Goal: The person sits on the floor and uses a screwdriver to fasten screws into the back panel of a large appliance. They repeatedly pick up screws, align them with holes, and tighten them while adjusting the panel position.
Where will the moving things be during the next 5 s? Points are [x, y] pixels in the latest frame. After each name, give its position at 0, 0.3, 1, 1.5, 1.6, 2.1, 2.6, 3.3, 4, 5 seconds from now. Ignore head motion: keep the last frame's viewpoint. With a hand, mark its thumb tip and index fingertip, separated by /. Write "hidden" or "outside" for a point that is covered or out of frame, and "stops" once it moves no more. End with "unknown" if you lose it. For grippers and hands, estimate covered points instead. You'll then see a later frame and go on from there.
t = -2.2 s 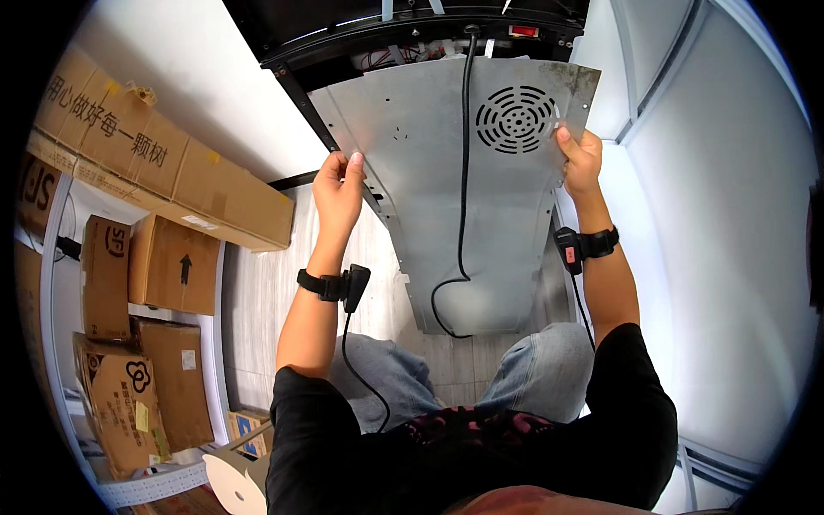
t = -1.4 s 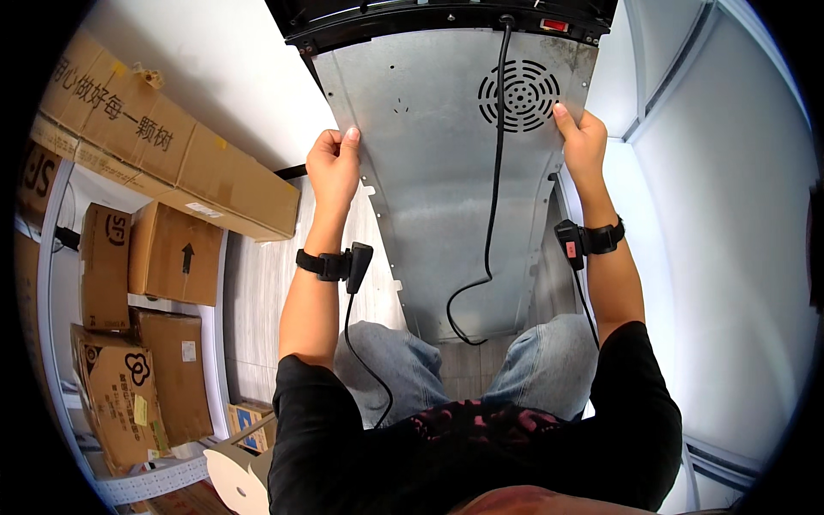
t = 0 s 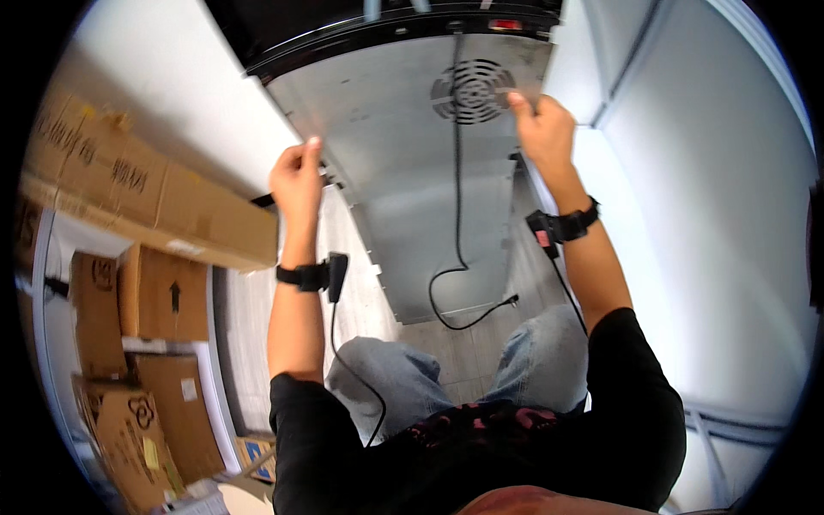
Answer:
gray metal back panel: [427, 165] [431, 162] [421, 164] [429, 165] [430, 164] [435, 165] [452, 155] [461, 152] [464, 151] [458, 154]
left hand: [315, 140]/[316, 156] [317, 136]/[314, 147] [322, 136]/[302, 156] [404, 114]/[378, 26] [414, 106]/[397, 16] [420, 90]/[403, 14] [413, 87]/[393, 12] [416, 88]/[399, 13] [419, 88]/[403, 9] [424, 75]/[396, 12]
right hand: [510, 95]/[536, 120] [509, 93]/[540, 123] [515, 92]/[535, 120] [512, 92]/[538, 126] [512, 91]/[538, 126] [510, 96]/[547, 131] [549, 138]/[541, 127] [511, 86]/[533, 88] [512, 86]/[534, 87] [540, 100]/[536, 95]

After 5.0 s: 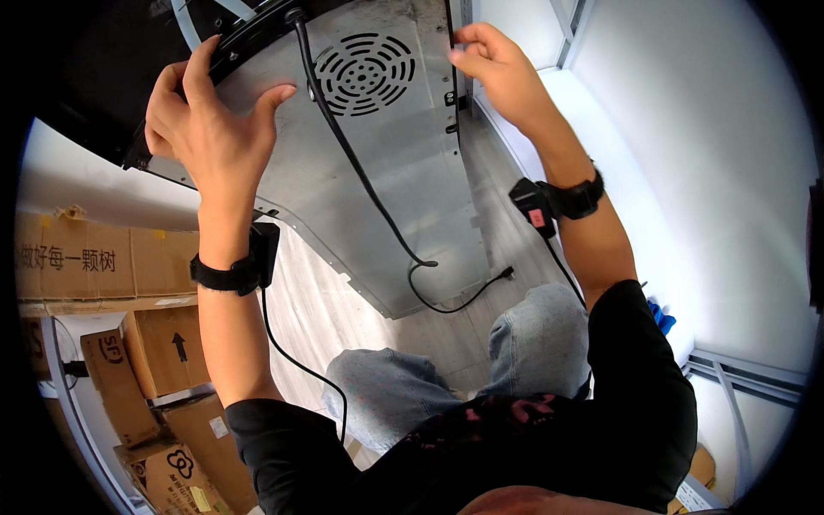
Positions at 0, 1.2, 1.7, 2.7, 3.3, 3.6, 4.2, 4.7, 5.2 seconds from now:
small silver screw: hidden hidden hidden [451, 44] [440, 33] [438, 30] [440, 24] [438, 31] [433, 32]
left hand: [292, 84]/[221, 37] [273, 88]/[212, 41] [294, 81]/[228, 32] [287, 84]/[220, 37] [293, 84]/[220, 34] [293, 84]/[222, 35] [289, 82]/[216, 36] [290, 84]/[220, 37] [290, 88]/[221, 37]
right hand: [458, 57]/[455, 51] [445, 178]/[427, 174] [450, 108]/[453, 116] [461, 46]/[459, 39] [452, 40]/[453, 34] [443, 33]/[457, 25] [437, 29]/[452, 30] [442, 40]/[456, 34] [445, 51]/[454, 38]

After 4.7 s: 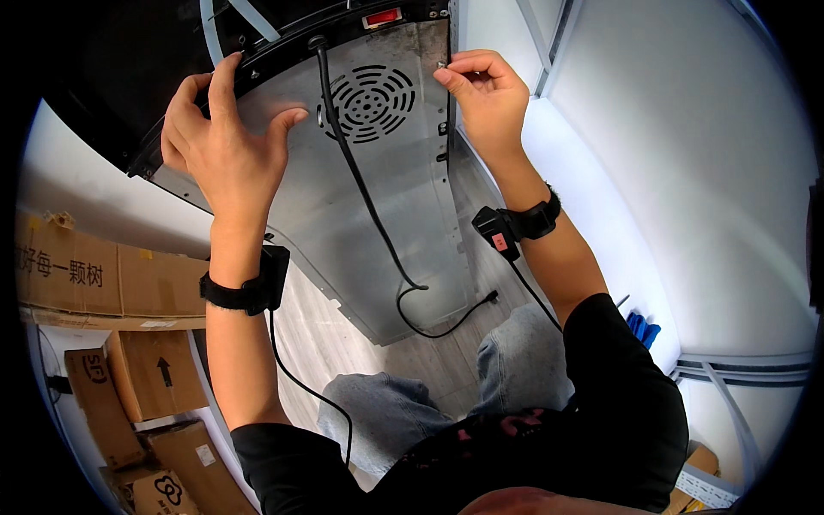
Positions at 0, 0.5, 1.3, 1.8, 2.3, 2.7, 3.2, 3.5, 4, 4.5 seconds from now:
gray metal back panel: [360, 187] [358, 188] [327, 181] stops
gray-handled screwdriver: hidden hidden hidden hidden [597, 318] [611, 319] [552, 209] [506, 213] [501, 183] [502, 176]
left hand: [299, 107]/[239, 53] [300, 112]/[241, 53] [297, 113]/[237, 58] [545, 238]/[550, 221] [642, 258]/[636, 261] [613, 238]/[606, 241] [519, 146]/[525, 148] [464, 133]/[476, 137] [457, 93]/[462, 93] [462, 87]/[463, 85]
right hand: [440, 73]/[453, 68] [442, 83]/[449, 71] [498, 94]/[499, 86] [640, 185]/[637, 179] [611, 311]/[616, 320] [609, 319]/[609, 325] [556, 217]/[541, 217] [519, 235]/[512, 219] [515, 235]/[528, 213] [519, 222]/[526, 209]

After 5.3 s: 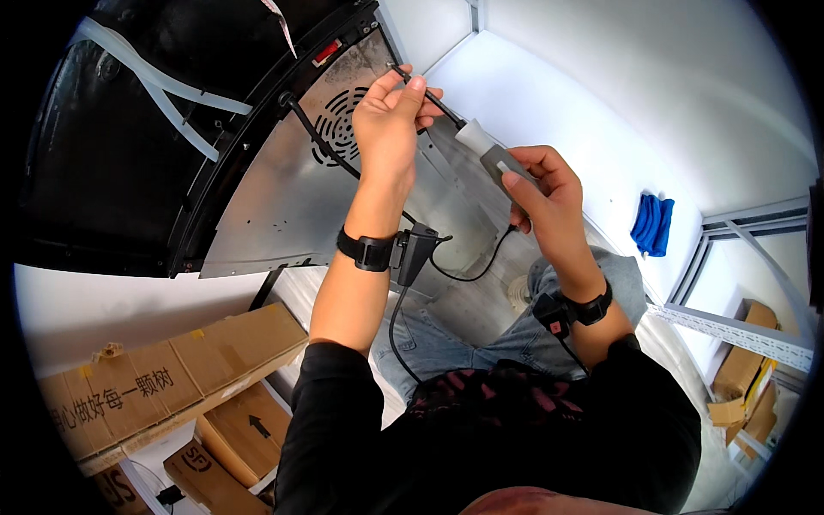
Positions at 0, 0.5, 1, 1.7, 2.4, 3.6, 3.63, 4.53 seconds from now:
gray-handled screwdriver: [476, 139] [476, 136] [476, 138] [477, 133] [466, 129] [468, 126] stops
left hand: [419, 76]/[414, 71] [415, 76]/[411, 71] [407, 79]/[411, 70] [413, 75]/[423, 70] [415, 73]/[430, 81] stops
right hand: [506, 176]/[507, 159] [504, 180]/[509, 156] [506, 196]/[533, 167] [506, 186]/[539, 157] [490, 181]/[514, 143] [498, 166]/[522, 132] [497, 167]/[521, 133] [502, 163]/[529, 133]

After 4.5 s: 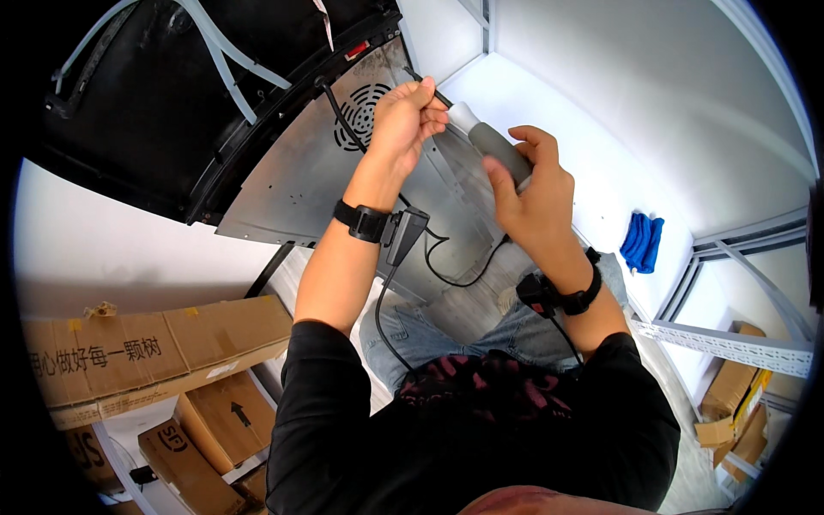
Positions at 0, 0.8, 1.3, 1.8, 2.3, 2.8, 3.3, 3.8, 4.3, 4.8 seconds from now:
gray-handled screwdriver: [469, 122] [470, 129] [478, 135] [595, 121] [607, 201] [614, 206] [598, 198] [574, 164] [517, 204] [413, 231]
small silver screw: hidden hidden hidden hidden hidden [563, 206] [553, 163] [486, 138] [424, 167] [333, 193]
left hand: [427, 83]/[440, 90] [428, 79]/[431, 71] [426, 78]/[429, 71] [485, 114]/[470, 99] [557, 207]/[557, 200] [566, 210]/[566, 206] [549, 161]/[553, 165] [478, 135]/[485, 139] [414, 162]/[425, 165] [326, 194]/[336, 197]
right hand: [493, 153]/[517, 130] [494, 157]/[507, 142] [517, 156]/[503, 154] [616, 137]/[601, 126] [615, 214]/[614, 209] [617, 219]/[617, 216] [610, 214]/[610, 203] [605, 186]/[598, 165] [547, 233]/[547, 204] [444, 258]/[440, 231]

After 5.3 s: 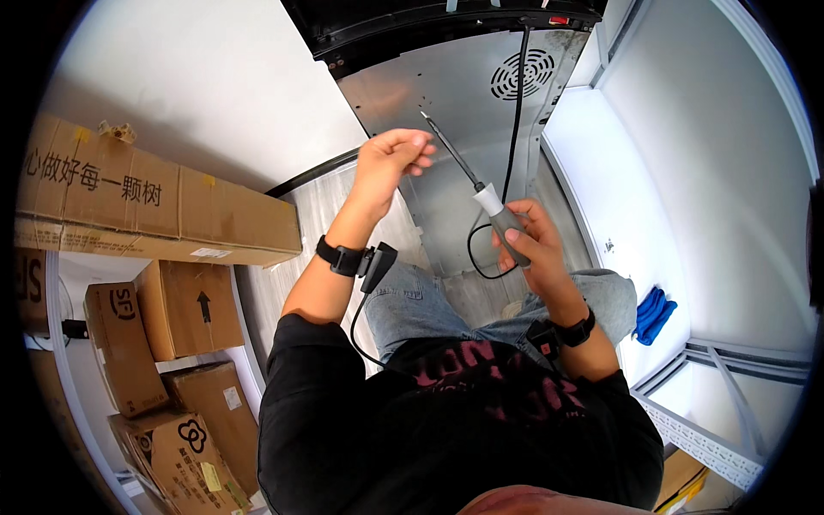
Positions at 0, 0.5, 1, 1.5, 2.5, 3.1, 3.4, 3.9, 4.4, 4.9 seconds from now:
gray-handled screwdriver: [487, 198] [484, 197] [490, 193] [472, 188] [418, 183] [401, 182] [391, 190] [400, 181] stops
small silver screw: [422, 113] [417, 109] [423, 97] [405, 99] [358, 96] [351, 98] [353, 102] [352, 102] [351, 103] [354, 97]
left hand: [413, 133]/[420, 138] [368, 110]/[365, 127] [362, 106]/[365, 130] [362, 105]/[360, 127] [357, 103]/[345, 81] [358, 100]/[345, 80] [359, 100]/[347, 80] [358, 96]/[346, 80] [362, 96]/[351, 81] [363, 101]/[352, 88]
right hand: [508, 230]/[504, 210] [507, 230]/[502, 209] [513, 228]/[508, 204] [497, 223]/[491, 200] [439, 219]/[438, 199] [415, 215]/[411, 210] [416, 197]/[395, 208] [412, 197]/[415, 192] [414, 202]/[406, 200] [411, 195]/[405, 204]

